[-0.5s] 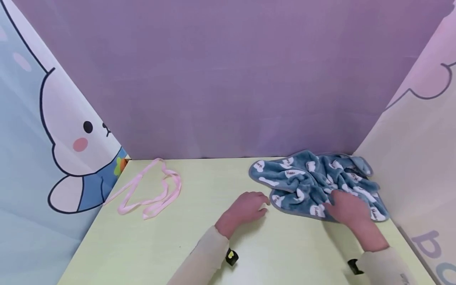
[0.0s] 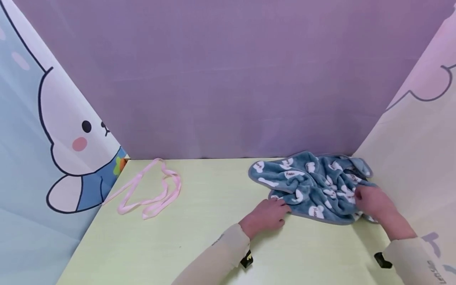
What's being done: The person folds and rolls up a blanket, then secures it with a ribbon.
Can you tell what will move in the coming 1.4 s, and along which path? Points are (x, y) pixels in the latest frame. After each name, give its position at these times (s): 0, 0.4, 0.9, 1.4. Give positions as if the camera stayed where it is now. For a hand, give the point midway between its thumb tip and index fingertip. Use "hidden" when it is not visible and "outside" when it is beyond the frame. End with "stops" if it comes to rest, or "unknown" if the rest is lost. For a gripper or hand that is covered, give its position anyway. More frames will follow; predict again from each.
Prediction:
blue blanket with white bear pattern: (321, 187) (316, 190) (307, 190) hidden
left hand: (285, 217) (268, 219) (235, 212) unknown
right hand: (356, 201) (344, 214) (355, 224) unknown

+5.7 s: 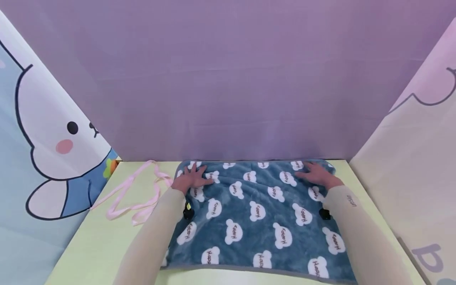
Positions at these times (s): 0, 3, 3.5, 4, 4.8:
left hand: (207, 173) (194, 210) (203, 166) (204, 169) (201, 180)
right hand: (301, 169) (332, 188) (324, 166) unknown

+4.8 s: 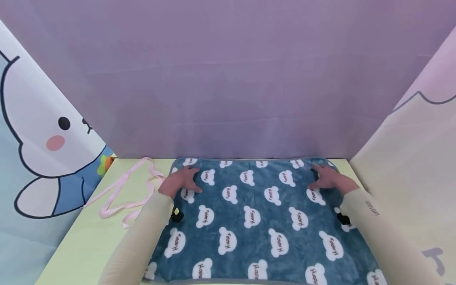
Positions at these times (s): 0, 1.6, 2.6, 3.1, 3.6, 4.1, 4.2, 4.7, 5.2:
blue blanket with white bear pattern: (256, 215) (257, 217) (257, 216) (255, 205) (257, 196) (257, 184) stops
left hand: (198, 177) (157, 283) (147, 271) (149, 223) (163, 180) (173, 156) (175, 154) (181, 153) (182, 158)
right hand: (309, 176) outside unknown

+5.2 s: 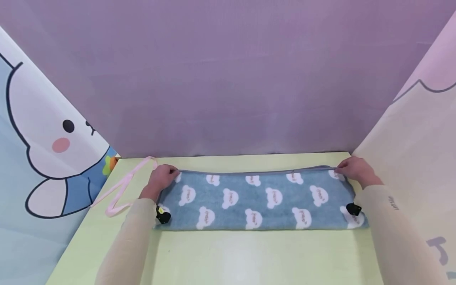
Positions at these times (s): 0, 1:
left hand: (177, 174) (197, 176)
right hand: (336, 171) (327, 159)

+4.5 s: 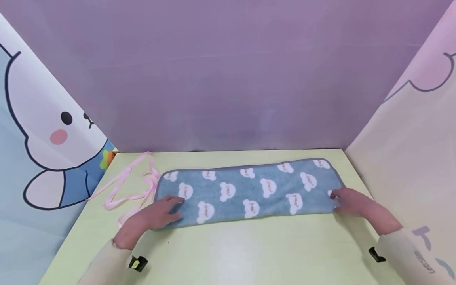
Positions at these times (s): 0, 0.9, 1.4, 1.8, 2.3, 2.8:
blue blanket with white bear pattern: (250, 192) (259, 201) stops
left hand: (181, 207) (193, 180) (187, 178) (188, 178) (190, 185) (191, 186)
right hand: (333, 206) (339, 242) (345, 255) (341, 251) (341, 253) (342, 258)

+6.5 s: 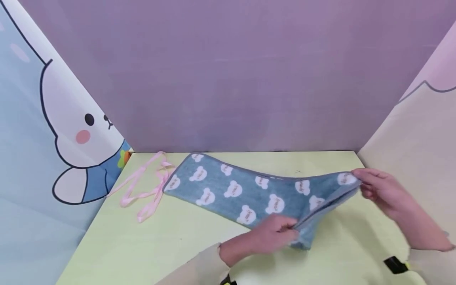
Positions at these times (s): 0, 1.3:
blue blanket with white bear pattern: (262, 202) (251, 198)
left hand: (295, 238) (210, 195)

